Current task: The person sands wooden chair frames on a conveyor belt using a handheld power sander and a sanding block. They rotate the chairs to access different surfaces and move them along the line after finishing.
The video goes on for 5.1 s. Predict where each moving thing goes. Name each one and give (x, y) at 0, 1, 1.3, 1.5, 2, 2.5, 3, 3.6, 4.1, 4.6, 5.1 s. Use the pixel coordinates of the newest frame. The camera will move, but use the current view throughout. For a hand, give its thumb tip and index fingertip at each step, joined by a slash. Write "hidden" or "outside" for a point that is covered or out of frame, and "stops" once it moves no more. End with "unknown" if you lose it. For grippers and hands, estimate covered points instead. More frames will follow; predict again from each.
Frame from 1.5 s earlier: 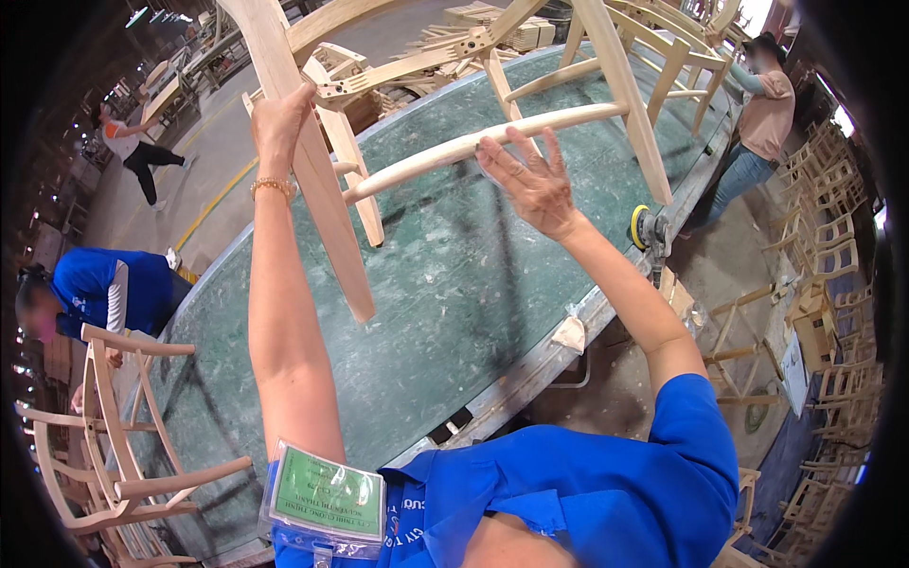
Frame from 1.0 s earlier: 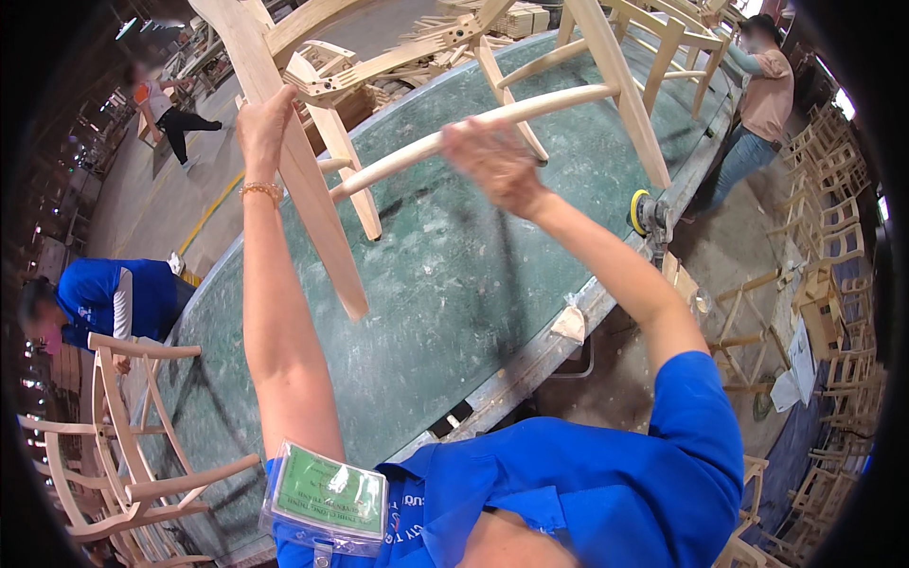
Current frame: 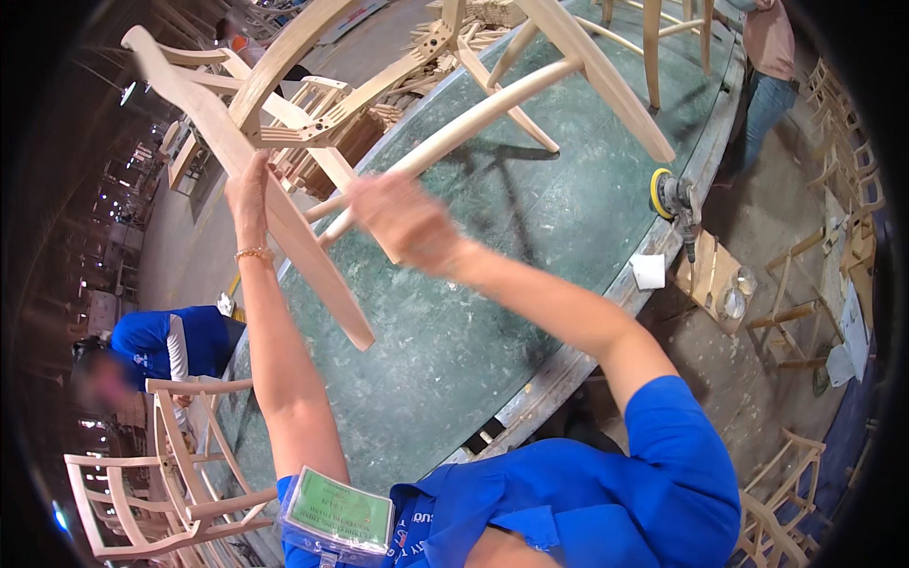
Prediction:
wooden chair frame: (348, 111) (335, 116) (362, 87) (369, 71) (364, 75) (388, 96) (372, 88) (369, 69) (353, 71) (341, 83) (390, 76)
folded sandpaper disc: (362, 196) (409, 214) (460, 337) (448, 322) (493, 285) (554, 235) (626, 173) (619, 28) (609, 25) (596, 132) (522, 359)
left hand: (267, 149)/(267, 161) (265, 156)/(262, 167) (271, 177)/(266, 184) (287, 175)/(280, 183) (313, 201)/(293, 207) (341, 219)/(316, 224) (322, 206)/(300, 208) (314, 206)/(294, 207) (306, 205)/(286, 208) (299, 216)/(286, 219) (295, 215)/(316, 215)
right hand: (373, 211)/(349, 196) (431, 247)/(402, 222) (453, 349)/(440, 325) (435, 343)/(431, 309) (388, 346)/(391, 324) (411, 354)/(414, 326) (616, 179)/(629, 175) (612, 33)/(625, 29) (607, 32)/(613, 25) (598, 136)/(610, 135) (516, 347)/(518, 334)

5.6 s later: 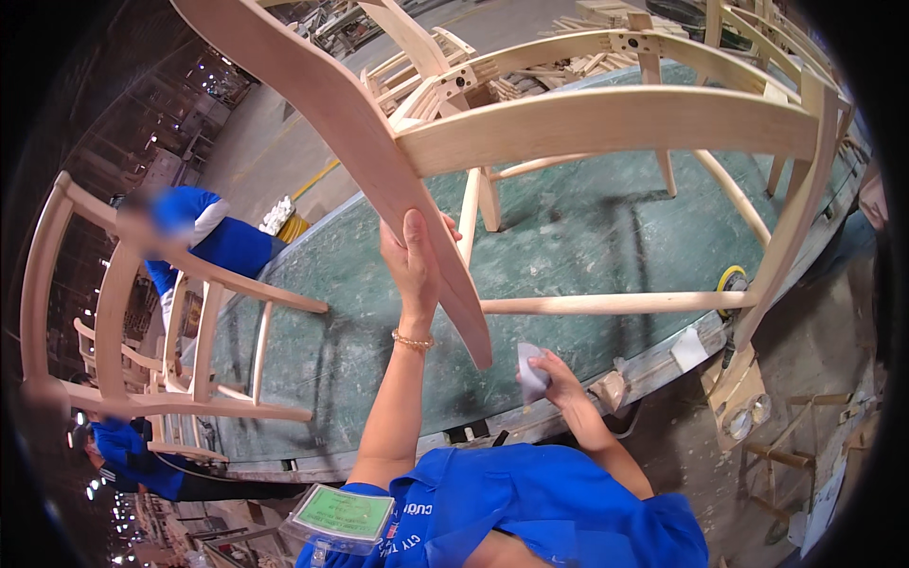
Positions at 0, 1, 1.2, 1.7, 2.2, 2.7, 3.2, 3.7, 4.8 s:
wooden chair frame: (547, 125) (601, 172) (552, 175) (531, 146) (480, 112) (526, 192) (585, 85) (553, 72) (599, 86)
folded sandpaper disc: (531, 372) (609, 359) (642, 335) (698, 287) (546, 207) hidden hidden hidden (564, 350)
left hand: (408, 211)/(428, 208) (442, 159)/(446, 161) (371, 51)/(384, 46) (346, 112)/(353, 96) (554, 81)/(503, 45) (443, 165)/(427, 159) (423, 36)/(401, 67) outside outside
right hand: (533, 359)/(528, 347) (605, 368)/(661, 332) (613, 379)/(669, 354) (683, 272)/(743, 254) (529, 216)/(591, 164) (628, 251)/(633, 216) (742, 139)/(710, 123) (680, 306)/(709, 292) (624, 377)/(637, 376)

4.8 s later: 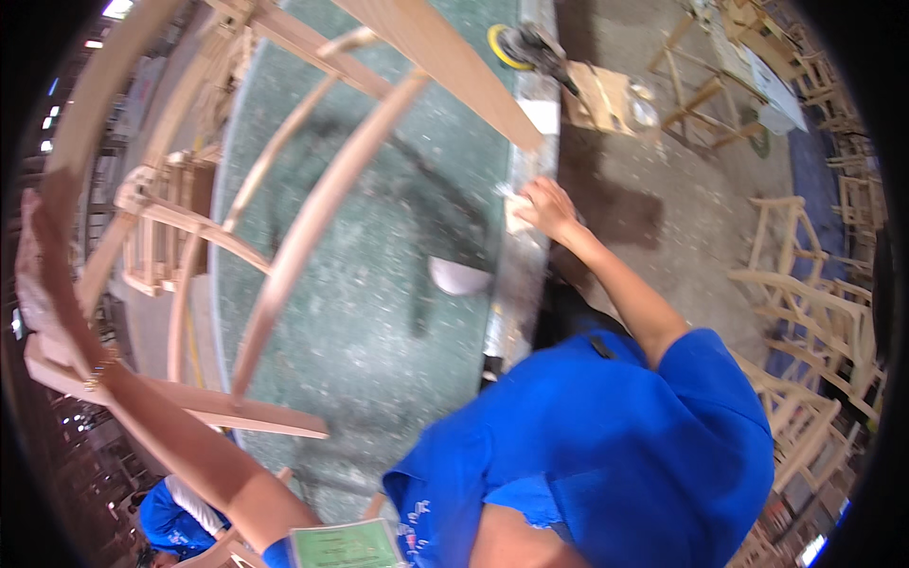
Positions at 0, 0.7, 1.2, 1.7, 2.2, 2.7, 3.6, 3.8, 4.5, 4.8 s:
wooden chair frame: (199, 85) (167, 76) (168, 89) (170, 87) (168, 92) (166, 92) (153, 96) (141, 105) (153, 96) (152, 100)
small plastic bag of wood filler: (517, 210) (278, 4) outside outside outside outside outside (228, 5) (225, 4) outside
right hand: (518, 208)/(525, 194) outside outside outside outside outside outside (208, 9)/outside (189, 45)/(209, 1) (191, 10)/(201, 17)

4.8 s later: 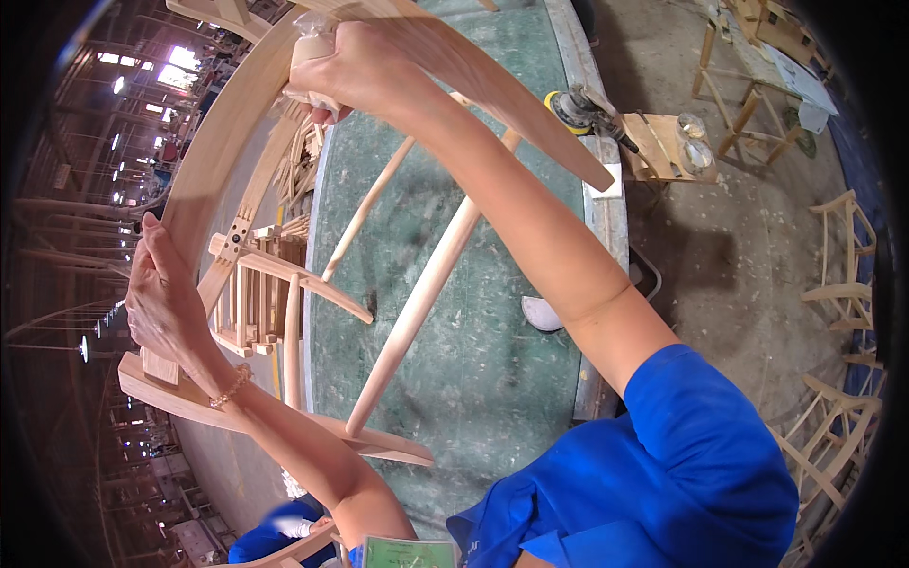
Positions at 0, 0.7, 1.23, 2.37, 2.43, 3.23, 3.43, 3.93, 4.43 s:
wooden chair frame: (270, 159) (266, 155) (263, 149) (309, 119) (312, 120) (280, 115) (280, 116) (272, 130) (269, 146)
small plastic bag of wood filler: (315, 60) (362, 86) (387, 91) (442, 20) (441, 19) (393, 80) (384, 71) (367, 60) (596, 293)
left hand: (152, 215)/(158, 230) (151, 208)/(168, 234) (153, 207)/(178, 252) (176, 235)/(196, 300) (177, 235)/(197, 300) (153, 208)/(174, 241) (154, 204)/(176, 244) (152, 200)/(171, 238) (151, 200)/(160, 227)
right hand: (304, 84)/(312, 91) (364, 107)/(352, 12) (385, 105)/(376, 34) (407, 33)/outside (406, 31)/outside (398, 103)/(385, 17) (386, 92)/(372, 5) (371, 92)/outside (589, 309)/(559, 264)

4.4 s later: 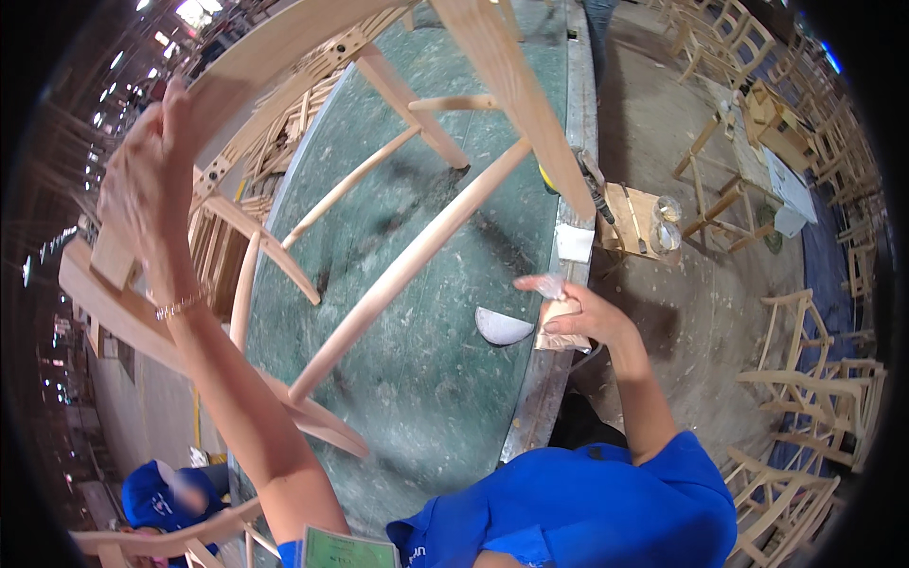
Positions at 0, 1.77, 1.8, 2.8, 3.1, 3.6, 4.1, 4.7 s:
wooden chair frame: (291, 92) (278, 87) (280, 77) (361, 10) (378, 19) (313, 98) stops
wooden chair frame: (192, 542) (192, 542) (192, 542) (192, 542) (192, 542) (192, 542) outside outside
small plastic bag of wood filler: (560, 314) (561, 286) stops
left hand: (183, 78)/(169, 118) (164, 107)/(153, 126) (171, 115)/(155, 124) (446, 213)/(436, 219) (446, 190)/(418, 198) (437, 413)/(439, 410) outside outside
right hand: (546, 331)/(525, 284) (512, 131)/(528, 102) (519, 133)/(535, 106) (520, 105)/(512, 103) (549, 185)/(543, 190) (458, 322)/(456, 328) (318, 526)/(300, 501) (385, 289)/(365, 296)

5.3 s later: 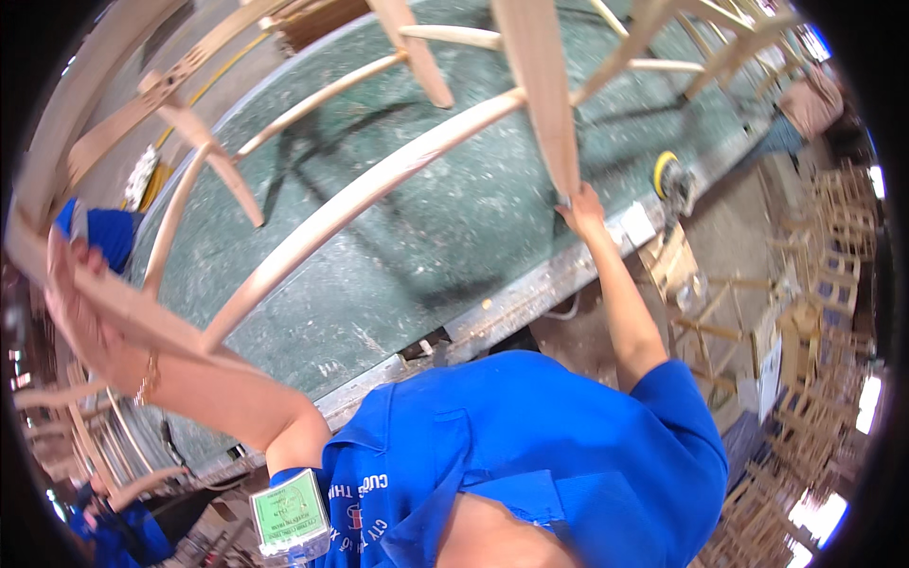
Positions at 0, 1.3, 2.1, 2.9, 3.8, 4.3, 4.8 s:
wooden chair frame: (241, 57) outside outside outside outside outside outside
folded sandpaper disc: (564, 203) (320, 61) (374, 34) outside (444, 2) (362, 47) (545, 142)
left hand: (59, 241)/(70, 226) (93, 81)/(100, 67) (133, 26)/(134, 41) (135, 18)/(134, 35) (136, 23)/(136, 37) (135, 20)/(136, 35) (140, 29)/(132, 43)
right hand: (564, 203)/(571, 174) (288, 100)/(284, 70) (383, 62)/(373, 19) (449, 30)/outside (450, 20)/outside (383, 69)/(376, 28) (541, 139)/(544, 127)

